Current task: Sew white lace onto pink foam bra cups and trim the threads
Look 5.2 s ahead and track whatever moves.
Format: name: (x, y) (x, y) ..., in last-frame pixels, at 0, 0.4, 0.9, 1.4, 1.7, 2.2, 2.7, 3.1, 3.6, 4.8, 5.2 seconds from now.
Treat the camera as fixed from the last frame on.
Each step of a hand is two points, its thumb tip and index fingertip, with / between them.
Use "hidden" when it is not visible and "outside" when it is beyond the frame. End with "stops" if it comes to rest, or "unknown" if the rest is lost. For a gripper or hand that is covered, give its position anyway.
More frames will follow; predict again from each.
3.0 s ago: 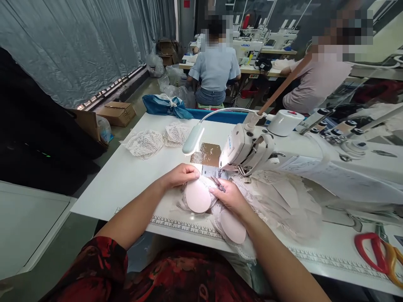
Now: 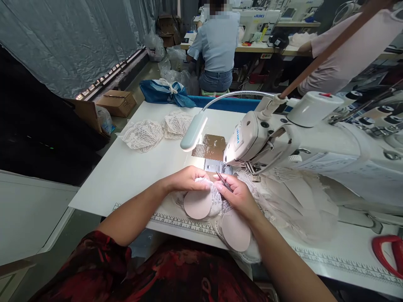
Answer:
small metal thread snips: (224, 182) (216, 183) (212, 186) (216, 186) (230, 186) (233, 189) (232, 187) (231, 188) (229, 188) (245, 214) (193, 167)
pink foam bra cup with white lace: (237, 232) (237, 232) (237, 232) (237, 232) (237, 232) (237, 232) (237, 232) (237, 232) (237, 232) (232, 224) (187, 172)
pink foam bra cup with white lace: (199, 202) (199, 200) (197, 207) (199, 208) (205, 198) (214, 187) (213, 179) (213, 179) (212, 174) (204, 172) (164, 174)
left hand: (212, 187)/(208, 189) (212, 185)/(211, 187) (214, 194)/(202, 193) (213, 192)/(214, 190) (202, 179)/(196, 180) (218, 193)/(218, 183) (213, 186)/(222, 171) (214, 182)/(223, 174) (216, 181)/(223, 174) (206, 177)/(208, 174) (164, 161)/(162, 163)
right hand: (216, 184)/(213, 176) (217, 187)/(212, 180) (213, 190)/(211, 188) (210, 190)/(214, 188) (224, 186)/(227, 188) (231, 190)/(222, 180) (230, 190)/(223, 179) (230, 190)/(222, 180) (228, 191)/(221, 180) (239, 208)/(239, 211) (195, 167)/(189, 159)

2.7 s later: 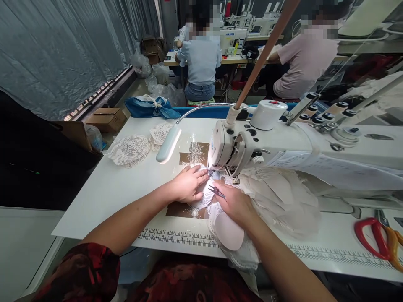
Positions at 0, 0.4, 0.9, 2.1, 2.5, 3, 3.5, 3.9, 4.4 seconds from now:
small metal thread snips: (217, 192) (217, 193) (214, 194) (236, 215) (185, 175) (177, 169) (201, 194) (224, 218) hidden
pink foam bra cup with white lace: (230, 232) (230, 232) (230, 232) (223, 229) (175, 182) (164, 134) stops
pink foam bra cup with white lace: (200, 186) (200, 186) (198, 181) (191, 180) (151, 187) (122, 151) (127, 149) stops
pink foam bra cup with white lace: hidden hidden hidden hidden hidden hidden hidden (283, 191) (295, 272)
left hand: (202, 193)/(209, 177) (201, 189)/(210, 179) (203, 187)/(209, 180) (193, 185)/(196, 181) (150, 174)/(149, 177) (143, 157)/(138, 143) (277, 226)/(296, 206) (273, 194)/(291, 180) (259, 237)/(279, 220)
right hand: (218, 194)/(211, 184) (218, 195)/(210, 186) (216, 196)/(209, 186) (227, 212)/(228, 215) (178, 177)/(173, 169) (177, 171)/(169, 167) (231, 220)/(216, 207) (234, 224)/(223, 214) (237, 209)/(232, 195)

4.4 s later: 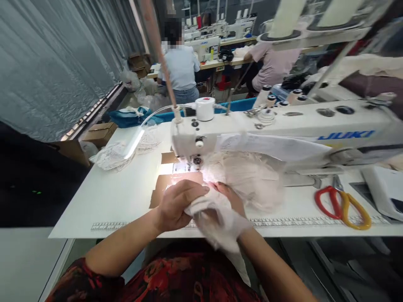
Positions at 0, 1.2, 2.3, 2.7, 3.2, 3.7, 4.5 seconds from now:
pink foam bra cup with white lace: (219, 221) (154, 229) (158, 239) (164, 228) (167, 226) (167, 231) (168, 219)
pink foam bra cup with white lace: (208, 207) (143, 210) (124, 193) stops
left hand: (200, 203)/(210, 187) (113, 181)/(121, 187) (158, 240)/(166, 195) (161, 222)/(167, 223) (163, 221)/(168, 224) (165, 224)/(171, 218) (147, 198)/(168, 202)
right hand: (210, 195)/(206, 184) (150, 215)/(151, 211) (158, 235)/(160, 229) (170, 215)/(172, 206) (167, 217)/(174, 223) (170, 217)/(174, 223) (179, 204)/(183, 206)

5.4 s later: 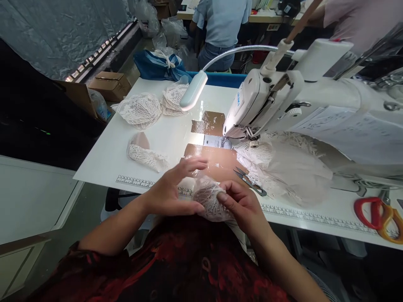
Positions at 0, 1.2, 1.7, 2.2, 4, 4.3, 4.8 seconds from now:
pink foam bra cup with white lace: (213, 200) hidden hidden (236, 218) (231, 212) (216, 204) (205, 192)

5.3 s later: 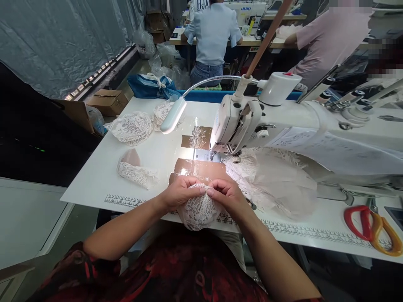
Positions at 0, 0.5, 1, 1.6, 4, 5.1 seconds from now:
pink foam bra cup with white lace: (199, 207) (191, 158) (194, 162) (196, 163) (137, 165) (137, 165)
pink foam bra cup with white lace: (136, 169) (136, 169) (136, 169) (136, 169) hidden (207, 206)
left hand: (210, 190)/(204, 193) (197, 160)/(196, 165) (213, 179)/(208, 184) (209, 163)/(214, 160) (168, 194)/(168, 166) (177, 200)/(179, 204)
right hand: (206, 190)/(208, 194) (227, 181)/(223, 181) (215, 176)/(210, 177) (220, 172)/(210, 164) unknown

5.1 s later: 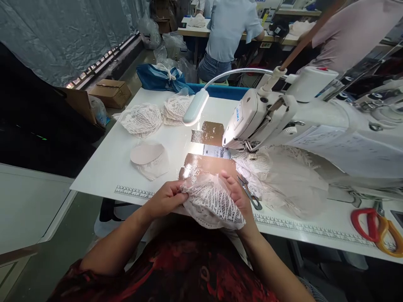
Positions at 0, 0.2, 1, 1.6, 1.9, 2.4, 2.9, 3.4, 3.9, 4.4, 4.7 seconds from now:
pink foam bra cup with white lace: (213, 201) (211, 197) (211, 189) (204, 206) (206, 205) (208, 204) (174, 146) (202, 159) (202, 158) (202, 154) (202, 153)
left hand: (192, 194)/(192, 198) (189, 182)/(192, 188) (199, 204)/(197, 200) (209, 204)/(209, 198) (212, 199)/(211, 193) (217, 189)/(208, 195) (188, 142)/(183, 150) (225, 174)/(218, 177) (222, 162)/(223, 163) (222, 159)/(224, 159) (220, 157)/(222, 154)
right hand: (221, 191)/(217, 173) (222, 193)/(211, 187) (232, 189)/(233, 192) (215, 195)/(217, 200) (217, 190)/(221, 199) (219, 187)/(222, 194) (240, 174)/(236, 173) (229, 173)/(219, 172) (231, 169)/(221, 160) stops

